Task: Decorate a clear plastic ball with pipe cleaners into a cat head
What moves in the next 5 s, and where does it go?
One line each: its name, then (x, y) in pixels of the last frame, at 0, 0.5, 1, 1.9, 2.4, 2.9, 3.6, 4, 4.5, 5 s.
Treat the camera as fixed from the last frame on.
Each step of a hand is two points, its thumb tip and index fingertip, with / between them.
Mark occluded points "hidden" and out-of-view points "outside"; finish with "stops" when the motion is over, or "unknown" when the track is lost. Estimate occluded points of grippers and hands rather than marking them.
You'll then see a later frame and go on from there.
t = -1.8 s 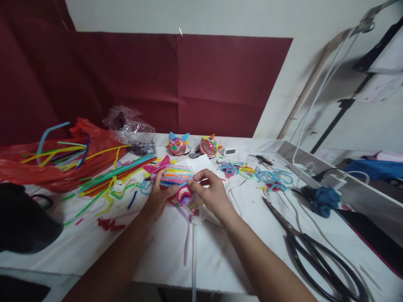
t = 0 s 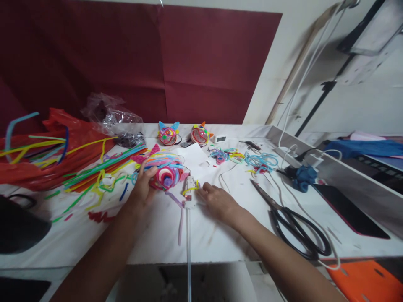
ball decorated with colorful pipe cleaners: (164, 171) (162, 170) (160, 169) (161, 170) (159, 168) (152, 166) stops
white hot glue gun: (191, 193) (212, 166) (200, 186) (195, 190) (195, 190) (195, 190) (195, 190) (198, 191) (194, 195) (194, 195)
short yellow pipe cleaner: (192, 188) (206, 159) (210, 171) (217, 161) (236, 155) stops
lilac pipe cleaner: (181, 211) (181, 211) (181, 211) (181, 211) (179, 207) (190, 191) (208, 164) stops
pink triangular ear piece: hidden (214, 203) (214, 203) (214, 203) (214, 203) (214, 203) (214, 203) (216, 199) (219, 194) hidden
right hand: (208, 204)/(199, 195) (225, 173)/(215, 170) (214, 199)/(207, 187) (217, 170)/(217, 174) (187, 193)/(188, 185) unknown

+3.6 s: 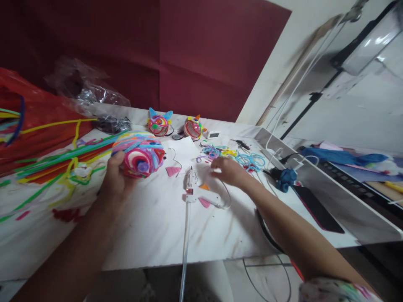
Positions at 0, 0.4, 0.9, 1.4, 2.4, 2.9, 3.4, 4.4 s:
ball decorated with colorful pipe cleaners: (140, 155) (140, 156) (141, 156) (140, 157) (135, 155) (151, 161) stops
white hot glue gun: (192, 187) (190, 188) (184, 191) stops
pink triangular ear piece: (204, 202) (207, 198) (211, 192) hidden hidden (147, 136) (147, 136) hidden
left hand: (125, 148)/(127, 139) (129, 150)/(130, 139) (129, 150)/(131, 138) (128, 150)/(130, 137) (123, 148)/(123, 137) (139, 157)/(137, 141) (144, 158)/(139, 141) (143, 159)/(136, 141)
right hand: (210, 174)/(210, 170) (203, 202)/(203, 192) (207, 197)/(204, 192) (208, 195)/(205, 193) (182, 153)/(178, 149) (196, 163)/(193, 158) (199, 181)/(193, 174) (193, 205)/(189, 195)

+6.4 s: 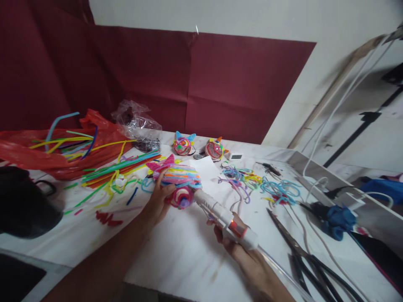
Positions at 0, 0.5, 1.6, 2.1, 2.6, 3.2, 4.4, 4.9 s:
white hot glue gun: (227, 220) (223, 223) (223, 223) (225, 222) (225, 223) (225, 223) (207, 214) (200, 223)
left hand: (175, 183)/(170, 165) (177, 185)/(171, 165) (177, 184)/(170, 164) (175, 182)/(169, 165) (179, 185)/(171, 166) (176, 183)/(170, 165) (169, 177)/(168, 163) (177, 183)/(172, 167)
right hand: (221, 235)/(212, 226) (212, 230)/(212, 228) (219, 232)/(217, 235) (221, 238)/(216, 225) unknown

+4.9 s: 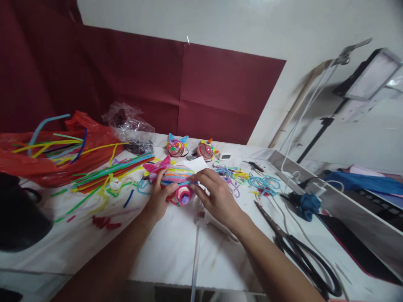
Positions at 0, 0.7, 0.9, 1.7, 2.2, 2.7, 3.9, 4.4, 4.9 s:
left hand: (177, 182)/(170, 168) (179, 182)/(168, 169) (178, 184)/(167, 168) (175, 180)/(169, 166) (178, 183)/(170, 167) (174, 179)/(169, 167) (177, 181)/(168, 169) (173, 178)/(170, 166) (169, 172)/(172, 167)
right hand: (192, 184)/(187, 182) (191, 183)/(191, 187) (192, 185)/(192, 189) (186, 183)/(197, 187) (181, 182)/(197, 188) (187, 182)/(195, 187) (191, 184)/(192, 188) (216, 224)/(202, 210) (217, 226)/(207, 204)

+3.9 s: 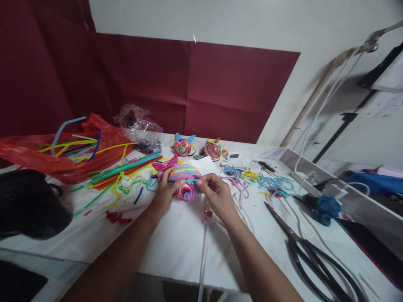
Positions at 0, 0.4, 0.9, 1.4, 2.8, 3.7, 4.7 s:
white hot glue gun: (208, 213) (210, 209) (210, 208) (251, 201) (221, 205) (223, 207) (213, 207)
left hand: (184, 179)/(176, 168) (181, 176)/(178, 165) (176, 171)/(179, 166) (178, 173)/(174, 164) (186, 178)/(179, 166) (185, 178)/(178, 165) (180, 175)/(172, 164)
right hand: (198, 182)/(199, 187) (224, 223)/(209, 209) (225, 225)/(214, 203) (245, 217)/(236, 206) (220, 223)/(211, 219) (221, 223)/(216, 223) (223, 219)/(217, 211)

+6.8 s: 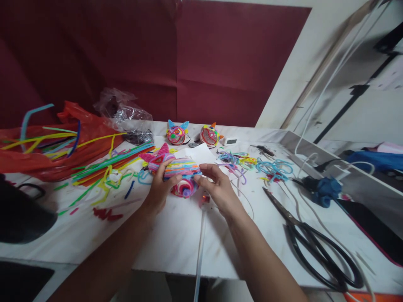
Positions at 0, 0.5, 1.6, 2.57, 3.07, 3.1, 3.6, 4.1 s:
ball decorated with colorful pipe cleaners: (182, 177) (184, 179) (182, 177) (186, 177) (193, 172) (193, 172) (191, 172) (177, 166)
left hand: (181, 174)/(175, 160) (182, 174)/(177, 161) (172, 164)/(186, 163) (173, 165)/(186, 167) (170, 162)/(186, 166) (171, 163)/(184, 164) (198, 195)/(177, 160) (177, 175)/(163, 154)
right hand: (193, 176)/(198, 169) (197, 177)/(203, 170) (209, 166)/(206, 169) (183, 199)/(193, 160) (194, 182)/(201, 160) (195, 180)/(202, 160) (205, 169)/(192, 169) (207, 165)/(192, 172)

